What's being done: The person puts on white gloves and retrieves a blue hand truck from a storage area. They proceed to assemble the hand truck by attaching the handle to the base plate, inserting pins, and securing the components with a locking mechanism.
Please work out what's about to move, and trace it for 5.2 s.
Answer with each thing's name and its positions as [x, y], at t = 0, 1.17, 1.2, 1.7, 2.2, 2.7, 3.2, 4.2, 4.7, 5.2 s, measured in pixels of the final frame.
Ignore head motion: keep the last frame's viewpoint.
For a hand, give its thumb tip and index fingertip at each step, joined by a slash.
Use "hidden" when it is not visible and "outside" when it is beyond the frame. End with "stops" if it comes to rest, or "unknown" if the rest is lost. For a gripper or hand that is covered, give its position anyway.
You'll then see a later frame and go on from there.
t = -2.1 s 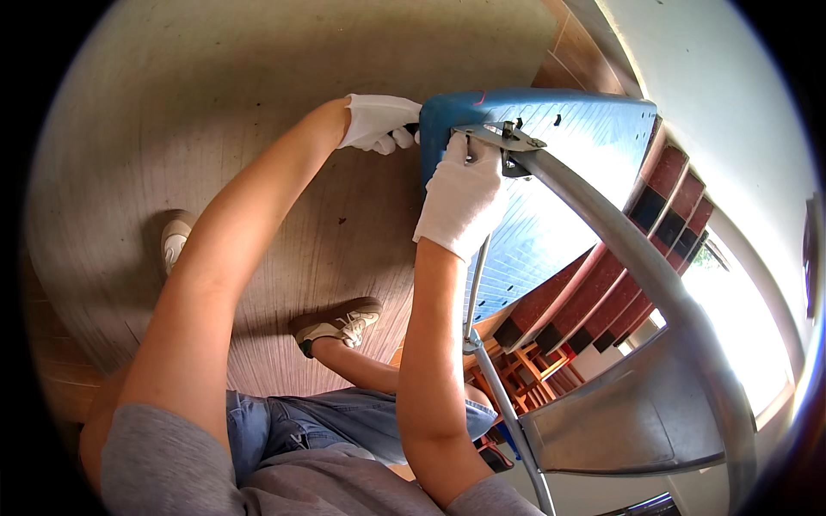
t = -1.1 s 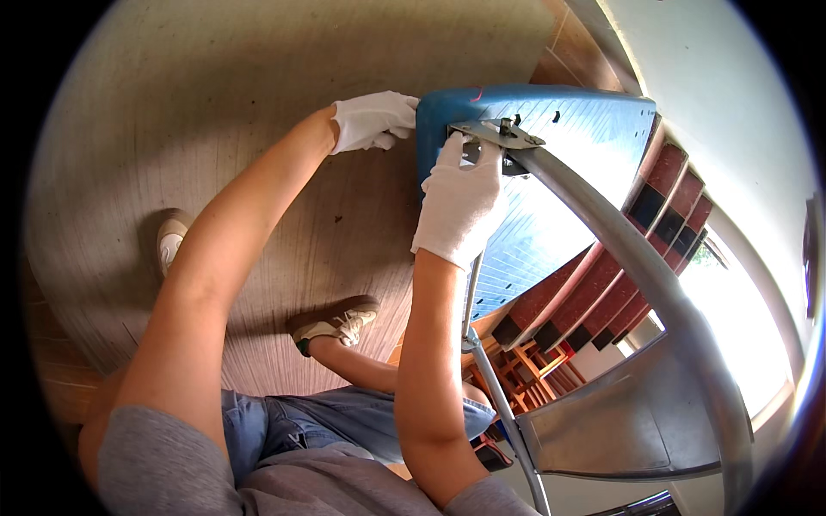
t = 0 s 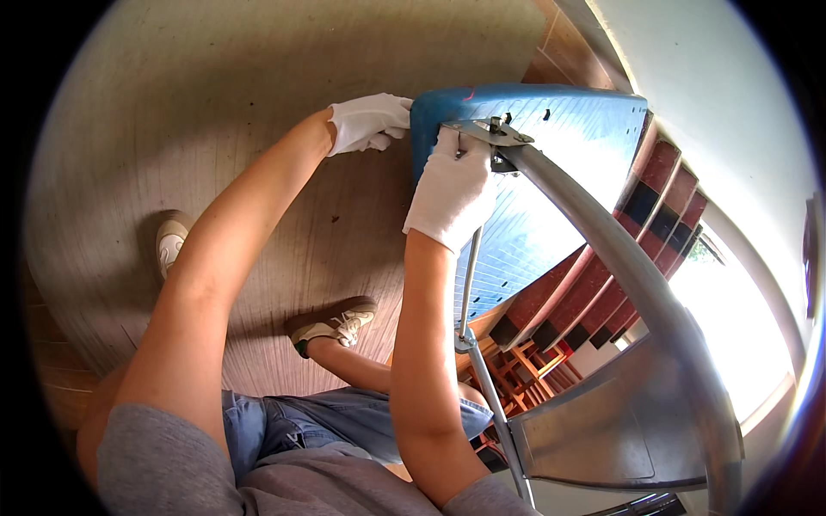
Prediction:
blue hand truck with metal handle: [534, 210] [534, 209] [534, 209] [534, 208] [535, 209] [535, 209] [525, 213] [525, 211] [516, 211] [510, 261]
left hand: [418, 124]/[415, 128] [420, 125]/[421, 130] [420, 125]/[423, 130] [420, 127]/[424, 132] [420, 127]/[426, 131] [417, 125]/[396, 119] [429, 119]/[414, 132] [417, 121]/[411, 136] [373, 150]/[381, 168] [403, 298]/[398, 298]
right hand: [449, 132]/[456, 141] [446, 134]/[452, 144] [447, 131]/[453, 143] [447, 133]/[456, 138] [447, 134]/[454, 140] [448, 131]/[455, 142] [453, 127]/[452, 142] [417, 200]/[441, 183] [499, 333]/[494, 345] [451, 353]/[449, 356]

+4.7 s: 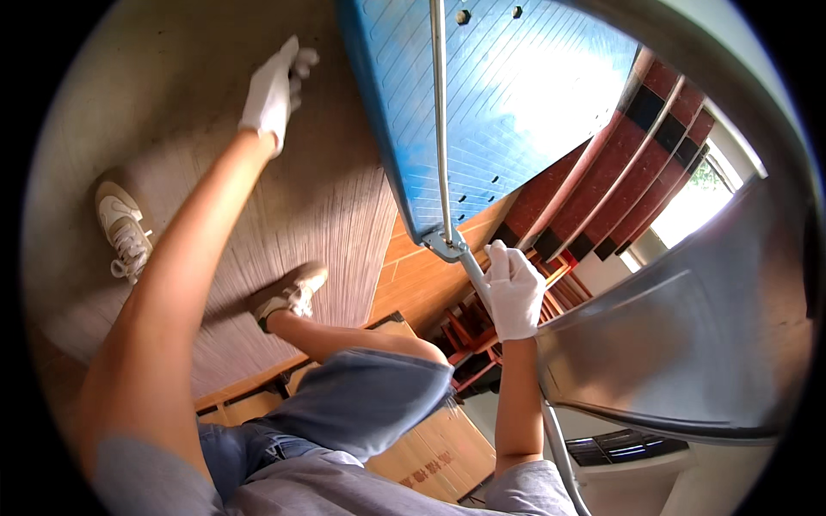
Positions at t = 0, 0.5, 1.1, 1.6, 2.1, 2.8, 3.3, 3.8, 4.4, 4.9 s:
blue hand truck with metal handle: [503, 97] [502, 159] [464, 163] [467, 160] [467, 160] [466, 160] [471, 147] [472, 103] [475, 90] [478, 87]
left hand: [304, 44]/[321, 63] [379, 216]/[376, 218] [400, 210]/[399, 219] [393, 207]/[400, 218] [393, 203]/[403, 218] [394, 206]/[403, 218] [404, 215]/[403, 219] [403, 212]/[408, 220] [400, 206]/[406, 215] [394, 203]/[404, 215]
right hand: [496, 249]/[490, 264] [441, 275]/[440, 280] [419, 234]/[425, 232] [418, 235]/[426, 236] [417, 234]/[426, 232] [417, 234]/[429, 232] [416, 235]/[425, 235] [415, 228]/[429, 229] [421, 230]/[428, 233] [417, 234]/[422, 236]

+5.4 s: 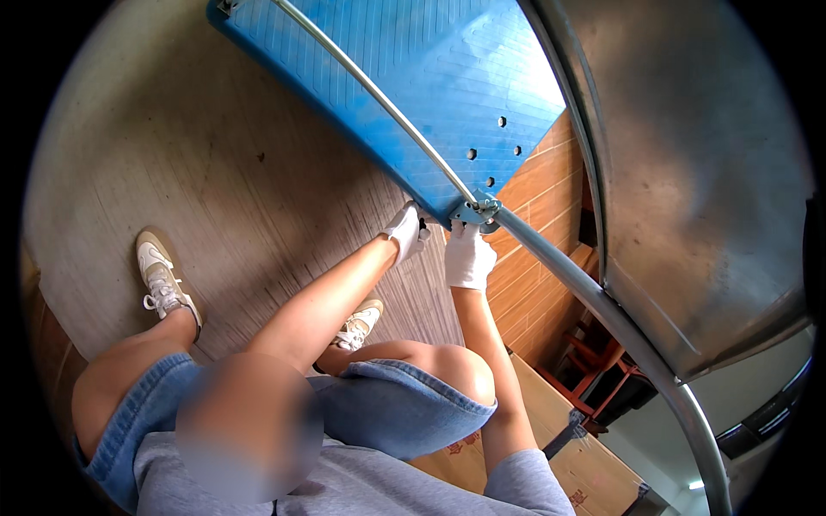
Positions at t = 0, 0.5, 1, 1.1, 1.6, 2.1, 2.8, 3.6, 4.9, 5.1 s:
blue hand truck with metal handle: [445, 71] [427, 58] outside outside outside outside outside outside [410, 86] [411, 84]
left hand: [422, 202]/[438, 211] [415, 199]/[425, 212] [222, 68]/[209, 108] [202, 24]/[202, 59] outside/[255, 6] outside/[253, 6] [188, 11]/[216, 28] [246, 108]/[256, 87] [267, 214]/[282, 192] [270, 211]/[285, 189]
right hand: [456, 225]/[465, 222] [455, 228]/[467, 223] [637, 269]/[664, 250] unknown

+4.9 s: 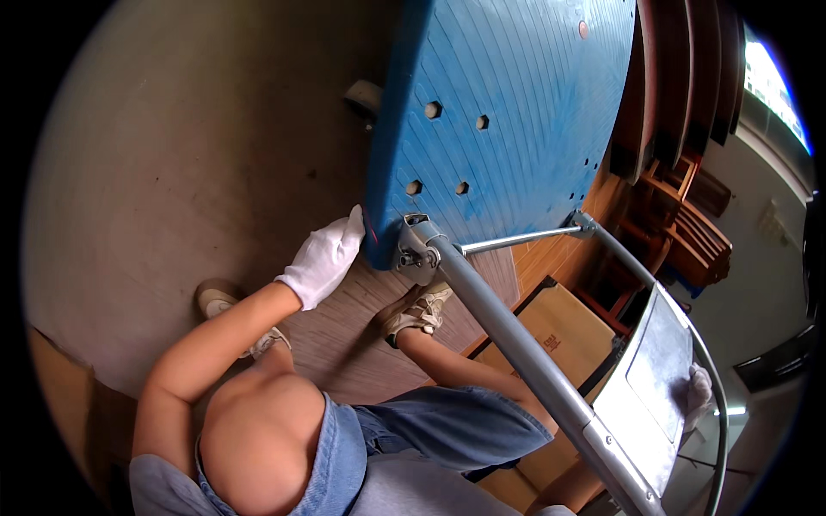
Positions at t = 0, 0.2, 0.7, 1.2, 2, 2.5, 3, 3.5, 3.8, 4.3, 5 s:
blue hand truck with metal handle: [516, 110] [517, 108] [540, 124] [563, 164] [583, 232] [583, 232] [583, 232] [583, 232] [583, 232] [583, 232] [545, 224]
black bolt: hidden hidden hidden hidden [445, 266] [462, 279] [445, 282] [429, 282] hidden hidden hidden
black bolt: hidden hidden hidden hidden hidden [470, 275] [461, 276] [452, 276] [447, 277] [474, 284] [483, 315]
left hand: [353, 236]/[363, 210] [353, 232]/[365, 206] [372, 81]/[354, 98] [485, 195]/[439, 189] [460, 238]/[466, 246] [478, 250]/[485, 257] [466, 255]/[459, 259] [453, 275]/[423, 236] [471, 252]/[447, 264] [465, 258]/[449, 268] [455, 257]/[455, 254]
right hand: [676, 372]/[657, 355] [664, 389]/[643, 372] [695, 424]/[669, 412] [657, 355]/[649, 347] [543, 308]/[539, 302] [469, 289]/[471, 275] [453, 291]/[450, 278] [456, 287]/[449, 276] [442, 281]/[441, 269] [465, 281]/[470, 275] [474, 306]/[475, 302]

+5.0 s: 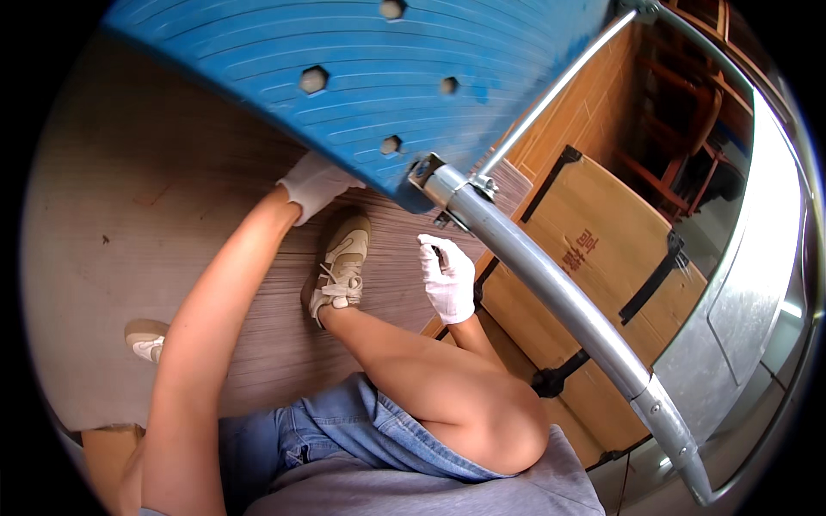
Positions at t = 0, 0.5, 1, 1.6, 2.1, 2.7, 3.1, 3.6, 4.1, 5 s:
blue hand truck with metal handle: [387, 58] [388, 56] [399, 55] [391, 47] [404, 40] [406, 24] outside outside outside outside
black bolt: hidden hidden hidden hidden hidden hidden [279, 164] [413, 182] [414, 154] [416, 171]
left hand: [355, 182]/[359, 174] [336, 166]/[349, 158] [339, 166]/[347, 164] [369, 163]/[373, 147] [358, 170]/[365, 151] [301, 109]/[322, 99] [260, 125]/[274, 122] [433, 188]/[432, 150] [427, 169]/[421, 134] [409, 167]/[418, 158]
right hand: [420, 245]/[421, 237] [418, 254]/[419, 246] [425, 242]/[426, 233] [422, 244]/[422, 234] [422, 236]/[422, 226] [493, 350]/[500, 338] [596, 387]/[604, 372] [647, 373]/[650, 357] [636, 378]/[635, 363] [640, 371]/[632, 359]

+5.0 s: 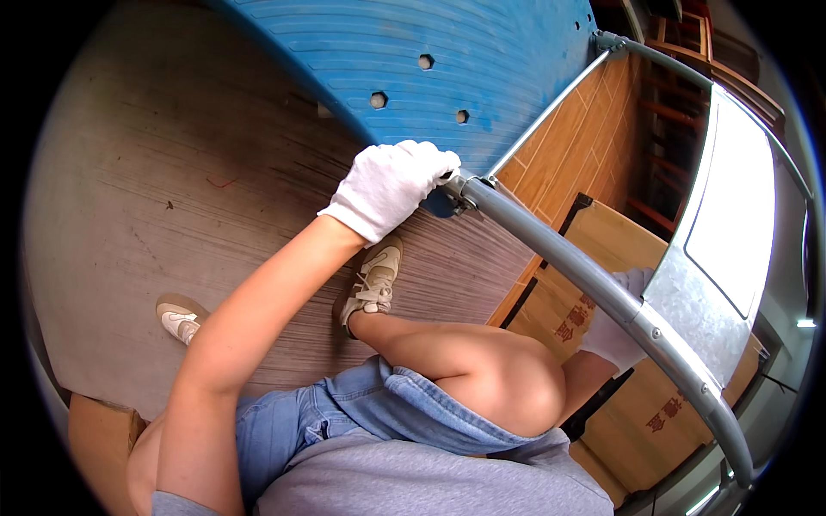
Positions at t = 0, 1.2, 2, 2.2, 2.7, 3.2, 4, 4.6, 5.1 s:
blue hand truck with metal handle: [432, 52] [427, 13] hidden hidden hidden [733, 102] [614, 73] [608, 68] [589, 61]
black bolt: [445, 175] [317, 105] outside hidden hidden hidden hidden [789, 355] [800, 337]
left hand: [440, 173]/[447, 166] [306, 104]/[330, 95] unknown
right hand: [649, 336]/[638, 323] [647, 336]/[647, 339] unknown

